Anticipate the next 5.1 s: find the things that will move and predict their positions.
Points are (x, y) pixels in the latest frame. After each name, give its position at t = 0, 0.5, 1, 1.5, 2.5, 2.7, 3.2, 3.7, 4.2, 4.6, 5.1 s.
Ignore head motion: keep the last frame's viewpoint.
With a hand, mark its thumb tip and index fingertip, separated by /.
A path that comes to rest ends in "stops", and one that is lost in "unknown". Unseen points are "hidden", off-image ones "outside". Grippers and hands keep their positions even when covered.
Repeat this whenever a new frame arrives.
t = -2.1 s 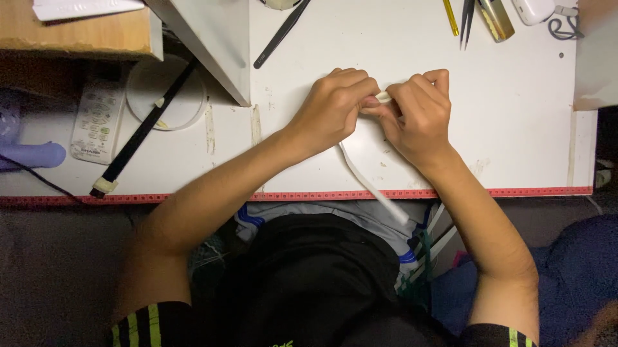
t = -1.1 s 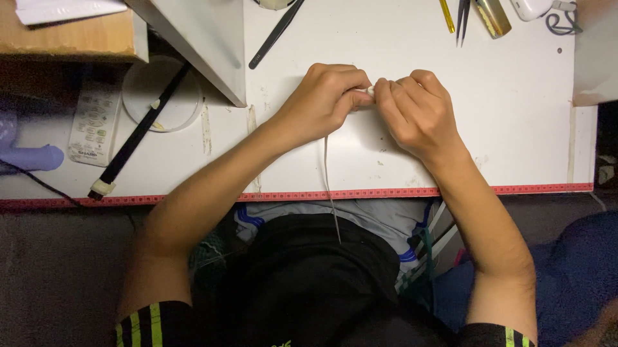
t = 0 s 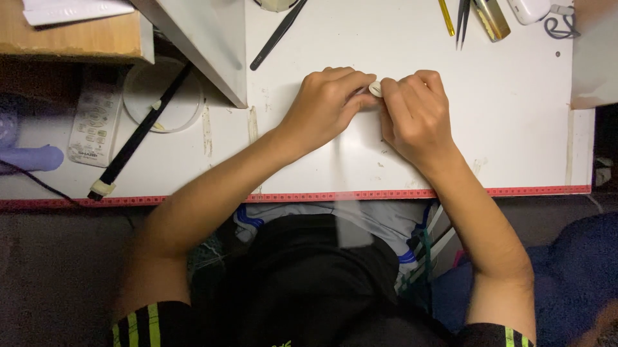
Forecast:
rolled white paper strip: (376, 89) (376, 85) (380, 90) (377, 92) (375, 89) (374, 85) (380, 99) (404, 140) (394, 133) stops
left hand: (374, 95)/(374, 90) (378, 92)/(385, 74) (368, 92)/(379, 86) (365, 85)/(375, 98) (372, 97)/(384, 83) (366, 90)/(382, 85) (372, 96)/(370, 111) (389, 124)/(394, 140) (381, 117)/(384, 132) (380, 121)/(383, 135) (376, 119)/(376, 136)
right hand: (385, 86)/(382, 88) (387, 84)/(383, 85) (367, 85)/(388, 86) (367, 100)/(378, 97) (377, 90)/(386, 103) (362, 97)/(383, 98) (371, 105)/(380, 106) (395, 143)/(403, 140) (390, 126)/(401, 138) (384, 133)/(394, 134) (376, 136)/(395, 139)

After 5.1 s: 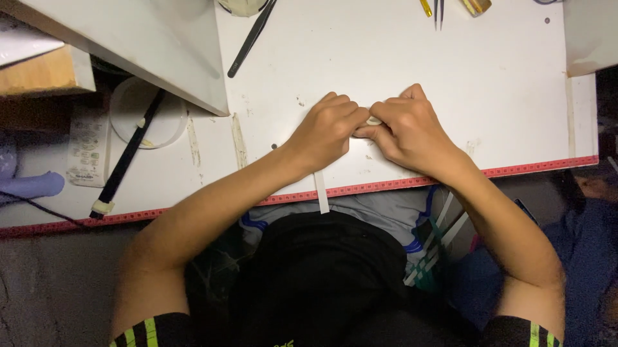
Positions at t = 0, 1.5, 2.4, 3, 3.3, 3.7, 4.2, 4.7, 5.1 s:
rolled white paper strip: (373, 120) (380, 125) (372, 128) (360, 70) (339, 52) (323, 49) (325, 54) (323, 70) (327, 76)
left hand: (355, 112)/(358, 129) (369, 130)/(359, 131) (356, 123)/(354, 135) (350, 66)/(353, 84) (342, 63)/(341, 63) (328, 56)/(335, 45) (320, 63)/(334, 42) (311, 75)/(324, 70) (315, 78)/(326, 80)
right hand: (357, 130)/(378, 130) (369, 124)/(387, 138) (355, 136)/(377, 135) (355, 80)/(359, 81) (343, 52)/(354, 54) (331, 40)/(333, 39) (335, 60)/(333, 40) (322, 78)/(328, 71) (317, 84)/(333, 86)

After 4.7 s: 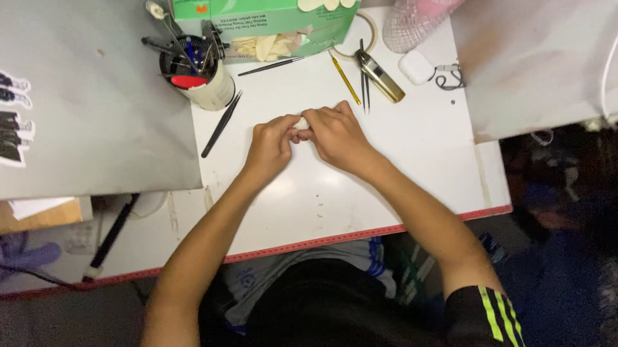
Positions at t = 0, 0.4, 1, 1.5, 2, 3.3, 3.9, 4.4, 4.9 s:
rolled white paper strip: (301, 123) (304, 128) (304, 123) (307, 119) (308, 119) (305, 129) (308, 135) stops
left hand: (291, 127)/(302, 123) (295, 129)/(304, 131) (296, 126)/(308, 126) (301, 125)/(306, 123) (308, 127)/(310, 114) (295, 131)/(304, 128) (303, 137)/(310, 130) (298, 131)/(302, 135) (301, 129)/(299, 141)
right hand: (300, 130)/(305, 125) (296, 136)/(310, 137) (307, 129)/(309, 130) (307, 123)/(312, 124) (309, 120)/(317, 121) (299, 132)/(307, 126) (305, 141)/(317, 141) (301, 137)/(308, 135) (310, 133)/(314, 137)

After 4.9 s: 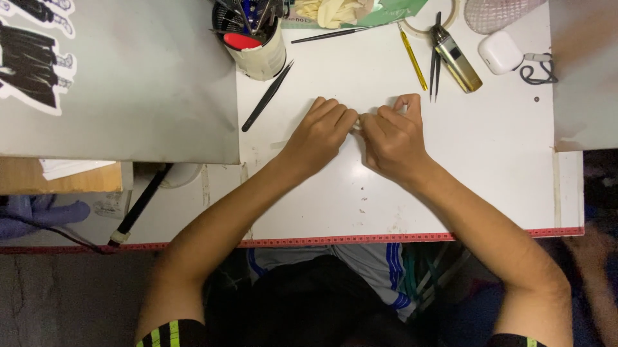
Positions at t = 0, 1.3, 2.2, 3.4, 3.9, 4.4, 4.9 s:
left hand: (351, 116)/(348, 129) (352, 123)/(353, 108) (342, 123)/(359, 119) (344, 119)/(344, 128) (347, 120)/(355, 122) (347, 118)/(351, 129) (357, 127)/(353, 115)
right hand: (361, 121)/(363, 125) (355, 115)/(363, 115) (343, 132)/(363, 124) (354, 128)/(350, 128) (353, 126)/(357, 127) (355, 131)/(361, 135) (360, 120)/(369, 128)

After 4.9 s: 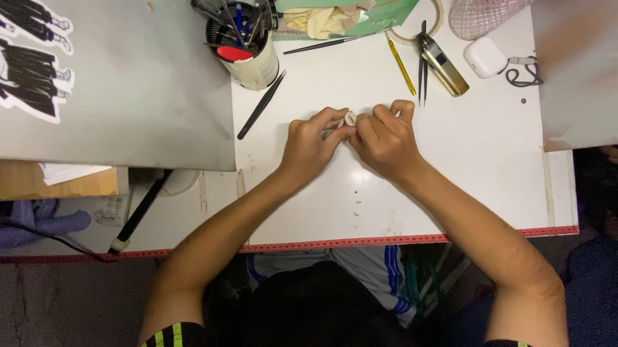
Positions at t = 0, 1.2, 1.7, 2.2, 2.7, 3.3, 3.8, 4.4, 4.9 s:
rolled white paper strip: (351, 119) (357, 132) (347, 127) (348, 121) (350, 122) (352, 128) (355, 130) (354, 120) (354, 123)
left hand: (350, 129)/(347, 118) (355, 138)/(357, 128) (342, 124)/(343, 120) (357, 133)/(352, 109) (341, 129)/(348, 103) (339, 128)/(349, 100) (344, 127)/(352, 130) (349, 122)/(352, 114) (354, 130)/(355, 111)
right hand: (354, 123)/(363, 130) (341, 132)/(363, 134) (343, 129)/(352, 127) (347, 124)/(359, 133) (340, 123)/(360, 132) (341, 137)/(354, 129) (344, 138)/(353, 129) (349, 129)/(355, 128) (346, 130)/(358, 131)

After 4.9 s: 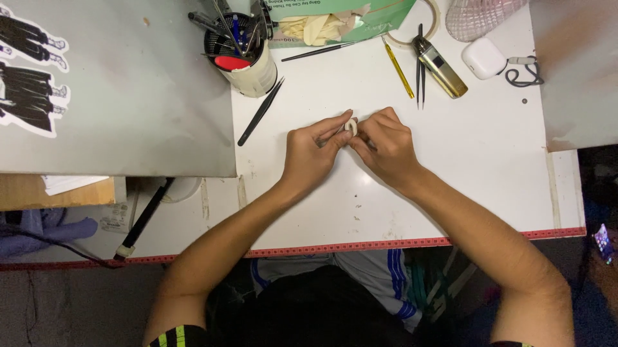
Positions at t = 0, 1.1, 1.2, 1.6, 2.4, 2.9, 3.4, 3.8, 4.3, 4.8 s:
rolled white paper strip: (351, 126) (354, 141) (351, 138) (344, 133) (351, 126) (351, 126) (353, 133) (339, 146) stops
left hand: (352, 133)/(352, 115) (349, 146)/(355, 131) (348, 142)/(353, 126) (343, 134)/(344, 126) (348, 133)/(352, 122) (350, 130)/(352, 123) (349, 137)/(351, 128) (342, 161)/(343, 142) (346, 152)/(339, 142) (348, 152)/(336, 144)
right hand: (344, 134)/(356, 134) (334, 143)/(367, 152) (330, 143)/(364, 148) (337, 138)/(349, 127) (345, 131)/(356, 127) (347, 127)/(357, 128) (342, 132)/(359, 135) (333, 149)/(345, 144) (340, 143)/(349, 142) (342, 140)/(347, 144)

